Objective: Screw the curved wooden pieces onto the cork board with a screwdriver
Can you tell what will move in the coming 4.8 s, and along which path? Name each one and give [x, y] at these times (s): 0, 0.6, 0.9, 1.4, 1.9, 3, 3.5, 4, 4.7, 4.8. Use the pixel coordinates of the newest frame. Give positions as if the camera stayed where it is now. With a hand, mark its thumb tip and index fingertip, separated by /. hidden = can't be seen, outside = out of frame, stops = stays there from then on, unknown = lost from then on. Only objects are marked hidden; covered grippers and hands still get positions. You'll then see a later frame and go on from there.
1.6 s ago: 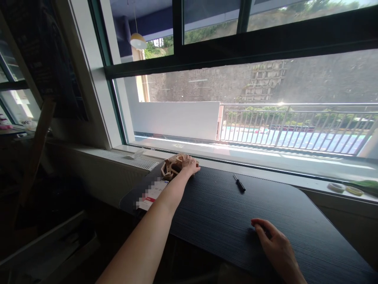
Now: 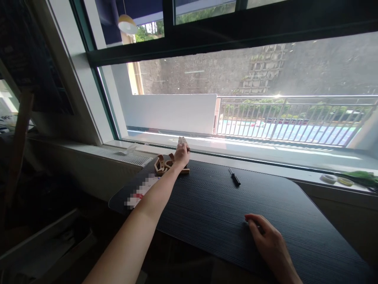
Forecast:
brown cork board: [182, 147] [212, 152] [237, 221] [226, 214] [228, 214] [224, 218] [224, 216] [226, 218] [237, 220] [232, 223]
left hand: [188, 152]/[186, 146] [196, 160]/[193, 156] [206, 201]/[205, 197] [204, 200]/[200, 184] [206, 201]/[203, 188] [195, 231]/[199, 222] [201, 210]/[196, 194] [207, 219]/[203, 202] [232, 243]/[220, 212] [223, 237]/[216, 217]
right hand: [249, 220]/[245, 217] [263, 215]/[258, 208] [269, 216]/[261, 209] [251, 222]/[256, 203] [254, 221]/[255, 204] [249, 233]/[247, 213] [251, 209]/[249, 198] [251, 212]/[251, 204] [247, 215]/[250, 204] [242, 215]/[244, 203]

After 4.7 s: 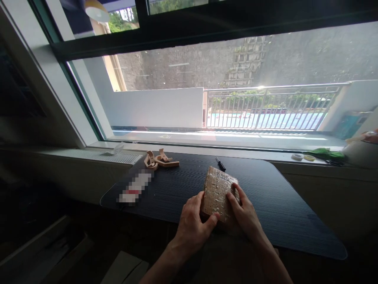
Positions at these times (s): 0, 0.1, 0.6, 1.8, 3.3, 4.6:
brown cork board: [220, 198] [217, 201] [212, 201] [220, 200] stops
curved wooden hook: [163, 157] [163, 157] [160, 155] [206, 165] [235, 165] [224, 168]
left hand: [215, 215]/[206, 193] [208, 213]/[202, 198] [172, 162]/[170, 159] [200, 175]/[204, 169] [212, 177]/[210, 165] [206, 176]/[205, 170]
right hand: [229, 193]/[233, 184] [225, 194]/[227, 184] [221, 194]/[223, 185] [224, 185]/[221, 174] [241, 176]/[241, 174] [230, 174]/[230, 174]

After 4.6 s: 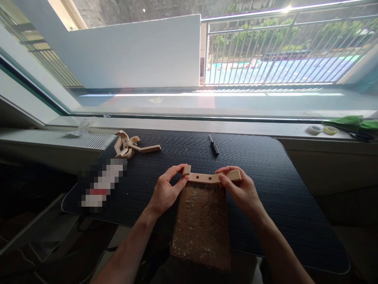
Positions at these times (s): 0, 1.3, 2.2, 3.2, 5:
curved wooden hook: [211, 178] [210, 188] [213, 189] stops
left hand: [187, 177]/[187, 166] [186, 190]/[188, 178] [188, 193]/[189, 177] [134, 154]/[133, 145] unknown
right hand: [221, 176]/[222, 172] [221, 184]/[222, 182] [228, 185]/[231, 173] [255, 180]/[248, 175] [246, 182]/[242, 179]

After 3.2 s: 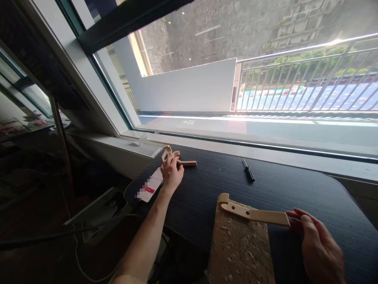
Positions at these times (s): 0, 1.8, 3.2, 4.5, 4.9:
curved wooden hook: [251, 214] [251, 213] [250, 211] [241, 209] [242, 208]
curved wooden hook: [185, 163] hidden [186, 151] stops
right hand: [303, 217]/[294, 210] [290, 216]/[285, 213] [260, 209]/[255, 213] [251, 211]/[256, 222] [254, 210]/[255, 219]

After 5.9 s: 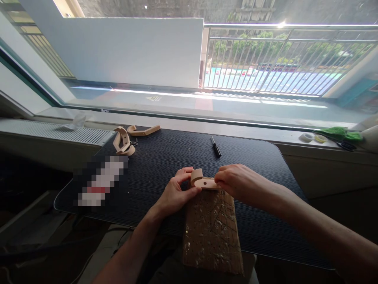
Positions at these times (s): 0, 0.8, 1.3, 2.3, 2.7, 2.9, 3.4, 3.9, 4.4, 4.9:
curved wooden hook: [211, 184] [214, 182] [213, 186] [213, 186] [215, 186] [215, 186] [214, 187] [219, 189] [214, 186] [222, 192]
left hand: [200, 190]/[201, 180] [206, 186]/[208, 180] [203, 191]/[205, 182] [203, 194]/[204, 178] [201, 192]/[200, 169] [203, 191]/[204, 174] [202, 187]/[202, 165] [224, 191]/[221, 186] [228, 210]/[232, 196] [226, 197]/[226, 184]

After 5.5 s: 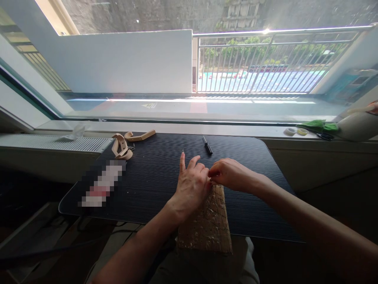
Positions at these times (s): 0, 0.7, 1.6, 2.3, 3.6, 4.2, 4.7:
black-handled screwdriver: [207, 147] [207, 147] [207, 147] [207, 147] [227, 168] [220, 168] [218, 167]
right hand: [215, 177]/[219, 183] [214, 177]/[219, 183] [216, 181]/[215, 186] [222, 163]/[217, 164] [233, 161]/[230, 164] [222, 166]/[221, 167] [221, 166]/[222, 167]

